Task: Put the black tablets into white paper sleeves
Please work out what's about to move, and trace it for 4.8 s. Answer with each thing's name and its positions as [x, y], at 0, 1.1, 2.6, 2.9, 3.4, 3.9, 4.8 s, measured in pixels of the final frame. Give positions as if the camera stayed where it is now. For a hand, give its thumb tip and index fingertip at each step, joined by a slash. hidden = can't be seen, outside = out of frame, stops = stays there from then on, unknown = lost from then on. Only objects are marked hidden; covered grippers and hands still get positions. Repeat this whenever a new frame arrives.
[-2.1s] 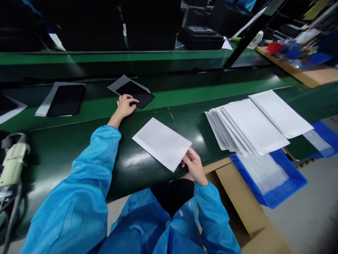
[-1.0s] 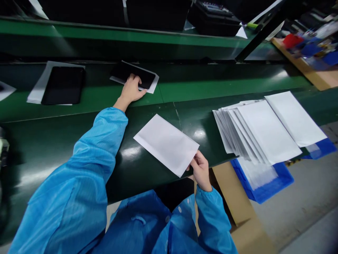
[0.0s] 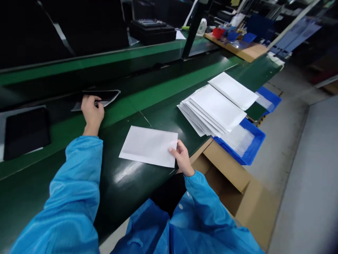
filled white paper sleeve: [149, 146] [222, 106] stops
black tablet: [98, 97] [159, 140] [181, 155] [179, 154] [182, 152] stops
white paper sleeve: [100, 101] [164, 136] [148, 134] [142, 137] [137, 150] [142, 153] [137, 146]
left hand: [100, 104]/[101, 101] [155, 152]/[159, 155] [154, 157]/[153, 160] [155, 161]/[153, 164] [159, 162]/[156, 165] [141, 146]/[138, 144] unknown
right hand: [170, 146]/[170, 145] [198, 153]/[196, 151] [198, 174]/[190, 161] [197, 174]/[191, 162] [196, 171]/[193, 160] [195, 171]/[194, 162] [195, 175]/[194, 165]

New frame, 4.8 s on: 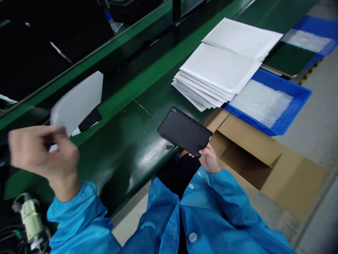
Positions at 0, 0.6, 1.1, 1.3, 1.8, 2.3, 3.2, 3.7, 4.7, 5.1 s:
black tablet: [185, 132] [186, 133] [188, 133] [189, 133] [192, 137] [186, 142] [172, 166] hidden hidden hidden
white paper sleeve: [137, 133] [132, 129] [134, 131] [135, 131] [132, 134] [129, 140] [149, 155] [158, 157] [162, 152] [225, 58]
black tablet: [90, 119] [90, 119] [90, 119] [90, 119] [90, 119] [90, 119] [90, 119] [90, 119] [90, 119] [68, 103]
white paper sleeve: [76, 131] [76, 131] [76, 131] [76, 131] [76, 131] [76, 131] [76, 131] [76, 131] [76, 131] [82, 100]
right hand: [198, 152]/[197, 143] [198, 151]/[197, 143] [202, 139]/[199, 135] [202, 139]/[201, 133] [204, 144]/[205, 136] [200, 151]/[201, 142] [174, 167]/[165, 159] [173, 159]/[173, 150] [180, 148]/[184, 143] [250, 72]/[259, 61]

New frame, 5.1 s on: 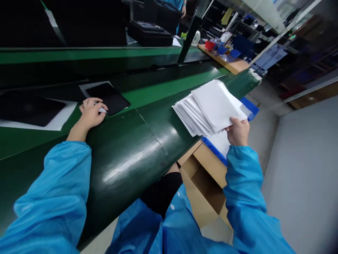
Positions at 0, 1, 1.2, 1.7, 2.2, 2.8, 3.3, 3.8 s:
black tablet: [108, 98] [158, 129] [165, 136] [180, 147] [180, 146] [173, 148] [167, 157] [166, 159]
white paper sleeve: [90, 92] [144, 125] [151, 132] [167, 148] [169, 144] [145, 143] [144, 143] [150, 140]
left hand: [104, 111]/[106, 111] [151, 141]/[156, 140] [154, 151]/[158, 152] [157, 169]/[152, 170] [154, 164]/[151, 165] [139, 152]/[132, 155] [134, 160]/[134, 159] [136, 158]/[139, 157]

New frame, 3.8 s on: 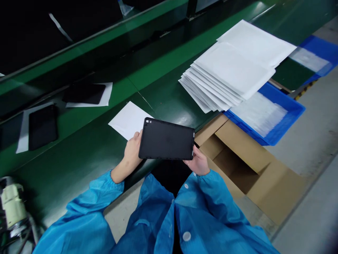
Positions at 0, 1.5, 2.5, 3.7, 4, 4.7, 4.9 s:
black tablet: [167, 140] [183, 135] [191, 156] [187, 151] [182, 148] [166, 145] [171, 140]
white paper sleeve: [130, 121] [147, 121] [148, 119] [142, 128] [137, 133] [123, 144] [131, 135]
left hand: [142, 141]/[147, 140] [144, 138]/[145, 138] [148, 136]/[149, 138] [157, 143]/[155, 147] [157, 143]/[155, 148] [157, 144]/[153, 147] [153, 139]/[150, 143]
right hand: [190, 145]/[186, 145] [203, 147]/[198, 148] [204, 180]/[204, 167] [206, 163]/[205, 159] [197, 162]/[195, 158] [182, 151]/[178, 148] [187, 146]/[183, 141]

